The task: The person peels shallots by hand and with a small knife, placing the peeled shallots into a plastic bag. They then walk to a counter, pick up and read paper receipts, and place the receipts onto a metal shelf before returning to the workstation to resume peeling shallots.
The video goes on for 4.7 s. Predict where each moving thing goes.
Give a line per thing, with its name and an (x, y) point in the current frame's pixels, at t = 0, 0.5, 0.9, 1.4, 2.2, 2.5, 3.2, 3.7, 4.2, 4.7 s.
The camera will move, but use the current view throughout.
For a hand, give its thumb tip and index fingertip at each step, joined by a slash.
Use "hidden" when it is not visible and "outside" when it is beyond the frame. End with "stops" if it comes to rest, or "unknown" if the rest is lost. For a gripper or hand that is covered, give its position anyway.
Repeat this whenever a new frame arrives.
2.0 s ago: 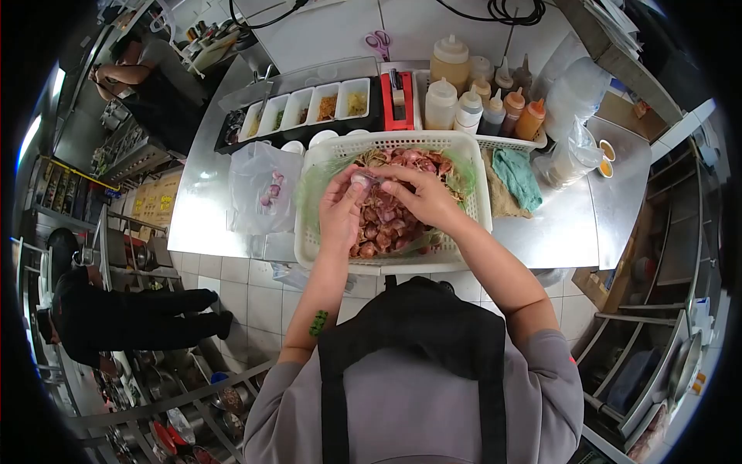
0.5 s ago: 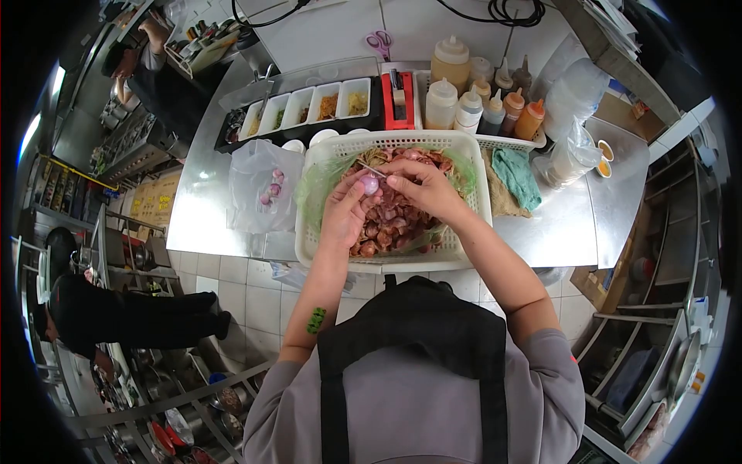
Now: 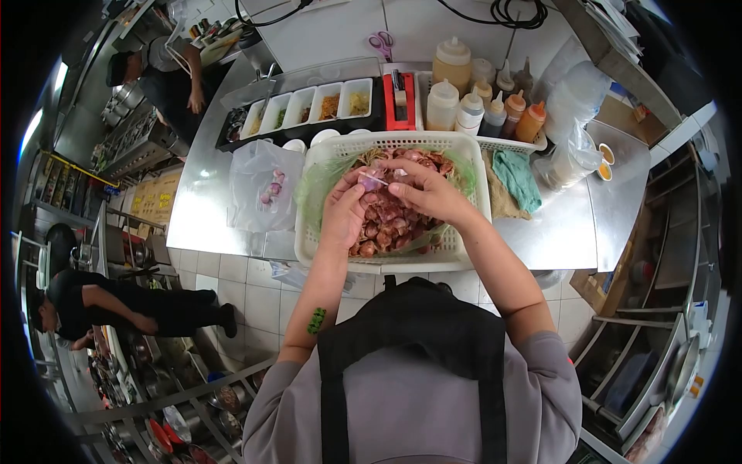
small paring knife: (379, 181) (386, 168) (374, 189) (375, 184) (377, 181) (378, 185) (381, 173) (396, 158) (393, 159) (401, 159)
purple shallot: (369, 182) (372, 183) (360, 184) (365, 185) (368, 187) (366, 185) (371, 182) (364, 182) (257, 185) hidden
left hand: (359, 188)/(362, 168) (364, 189)/(367, 169) (360, 187)/(357, 172) (367, 188)/(361, 176) (372, 193)/(367, 175) (370, 190)/(363, 173) (371, 190)/(366, 166) (360, 186)/(360, 157) (257, 181)/(254, 179) (320, 194)/(316, 187)
right hand: (391, 189)/(381, 179) (397, 178)/(388, 165) (386, 196)/(381, 178) (385, 194)/(377, 179) (387, 192)/(379, 177) (390, 189)/(380, 175) (393, 183)/(382, 174) (406, 168)/(396, 161) (405, 169)/(411, 159) (411, 162)/(416, 152)

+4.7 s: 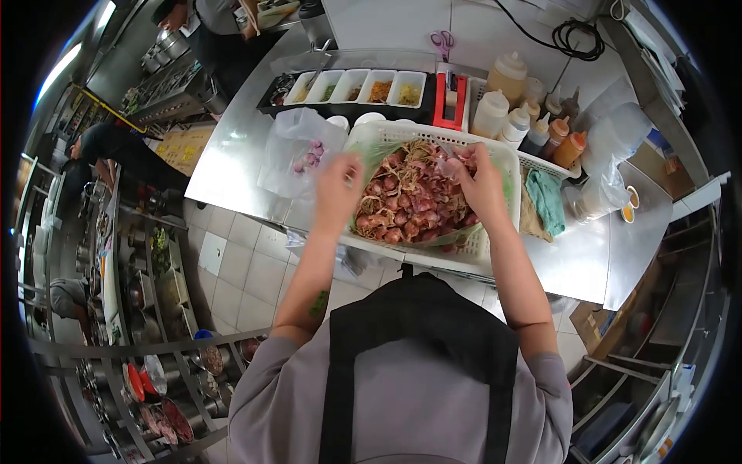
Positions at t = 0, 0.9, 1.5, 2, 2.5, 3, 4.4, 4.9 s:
small paring knife: (448, 154) (402, 186) (424, 161) (418, 168) (419, 162) (434, 152) (416, 167) (431, 156)
pinkish-purple shallot: hidden (375, 180) (399, 157) (402, 164) (412, 169) (415, 166) (419, 181) (403, 164)
left hand: (362, 171)/(359, 163) (380, 178)/(370, 174) (390, 156)/(399, 148) (400, 164)/(409, 158) (412, 167)/(421, 163) (406, 170)/(415, 155) (425, 184)/(426, 164) (401, 168)/(404, 153)
right hand: (456, 159)/(462, 151) (409, 192)/(409, 187) (433, 175)/(429, 153) (428, 180)/(421, 157) (431, 169)/(428, 160) (442, 161)/(435, 155) (431, 175)/(434, 177) (438, 165)/(435, 161)

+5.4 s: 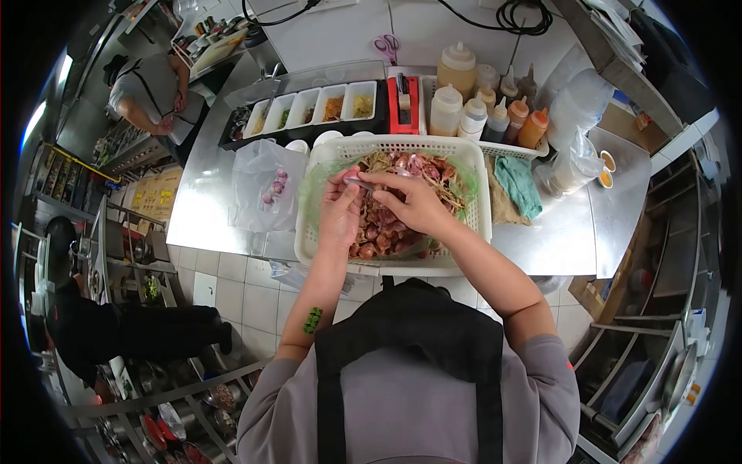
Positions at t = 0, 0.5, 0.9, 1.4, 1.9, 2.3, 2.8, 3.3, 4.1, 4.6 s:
small paring knife: (365, 184) (370, 184) (378, 171) (372, 184) (379, 173) (384, 167) (378, 177) (369, 184) stops
pinkish-purple shallot: (351, 177) (354, 179) (356, 182) (358, 181) (368, 183) (364, 180) (357, 179) (360, 186) stops
left hand: (352, 186)/(345, 174) (354, 185)/(350, 170) (349, 187)/(353, 172) (356, 186)/(353, 172) (364, 189)/(364, 170) (357, 185)/(357, 166) (351, 184)/(348, 170) (354, 185)/(354, 175) (361, 190)/(359, 180) (361, 188)/(359, 170)
right hand: (377, 196)/(366, 178) (380, 191)/(368, 178) (390, 179)/(376, 171) (383, 197)/(371, 174) (392, 182)/(378, 174) (394, 175)/(384, 164) (391, 185)/(383, 159) (383, 194)/(372, 178) stops

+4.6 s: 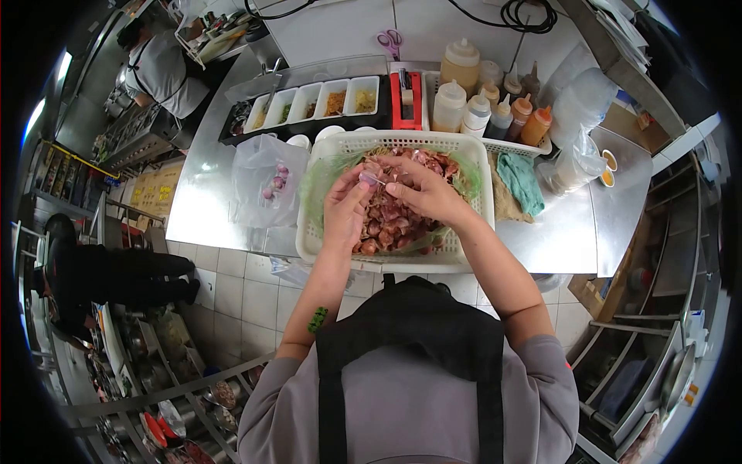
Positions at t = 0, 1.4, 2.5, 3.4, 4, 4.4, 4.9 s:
small paring knife: (378, 180) (373, 174) (383, 166) (395, 163) (386, 156) (365, 220) (377, 174)
pinkish-purple shallot: (368, 179) (363, 176) (365, 177) (281, 176) hidden hidden hidden
pale pink shallot: hidden hidden hidden hidden (356, 210) (348, 211) (362, 175)
left hand: (364, 184)/(363, 165) (353, 181)/(351, 172) (361, 187)/(354, 169) (293, 177)/(286, 170) (359, 218)/(352, 204) (350, 211)/(344, 203) (357, 178)/(359, 164)
right hand: (391, 186)/(380, 170) (384, 186)/(376, 168) (393, 177)/(384, 162) (404, 173)/(409, 159) (407, 176)/(398, 153) (376, 223)/(353, 203) (391, 186)/(382, 164)

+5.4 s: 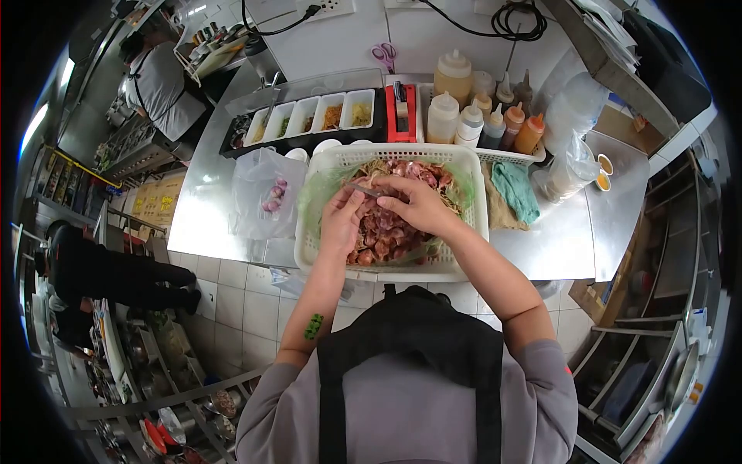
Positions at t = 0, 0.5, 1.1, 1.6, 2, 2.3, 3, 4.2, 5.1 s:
small paring knife: (370, 193) (374, 179) (385, 173) (372, 196) (367, 194) (363, 191) (377, 178) (365, 193) (373, 180)
left hand: (358, 192)/(362, 182) (374, 198)/(372, 178) (356, 196)/(357, 175) (357, 197)/(359, 179) (358, 196)/(362, 180) (366, 201)/(367, 184) (353, 198)/(359, 180) (361, 201)/(344, 178) (356, 197)/(354, 178)
right hand: (381, 203)/(375, 183) (384, 189)/(384, 187) (394, 184)/(387, 170) (384, 206)/(372, 184) (379, 204)/(370, 183) (378, 202)/(377, 190) (386, 185)/(384, 184) (374, 204)/(364, 187) (383, 190)/(374, 180)

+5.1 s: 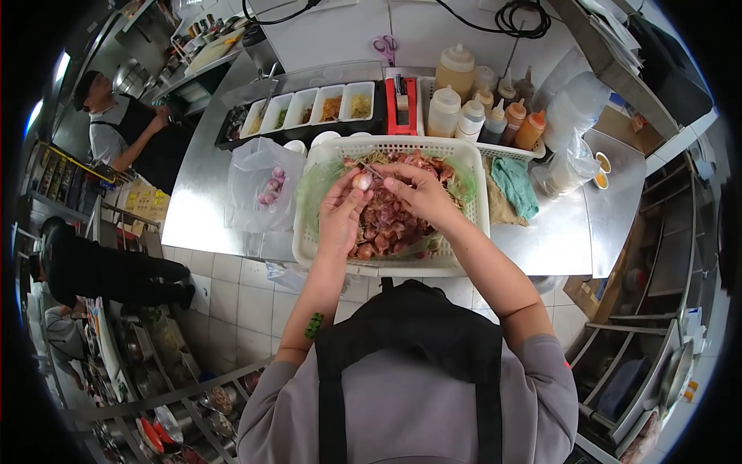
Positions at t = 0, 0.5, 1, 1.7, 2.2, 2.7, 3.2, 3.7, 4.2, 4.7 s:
small paring knife: (376, 173) (373, 181) (375, 174) (379, 177) (368, 188) (369, 188) (365, 188) (368, 189) (377, 181) (369, 186)
right hand: (386, 183)/(377, 173) (380, 192)/(367, 171) (386, 185)/(377, 168) (387, 186)/(383, 165) (382, 200)/(370, 183) (383, 198)/(371, 178) (382, 199)/(373, 185) (383, 200)/(370, 181) (387, 190)/(379, 179) (383, 195)/(375, 179)

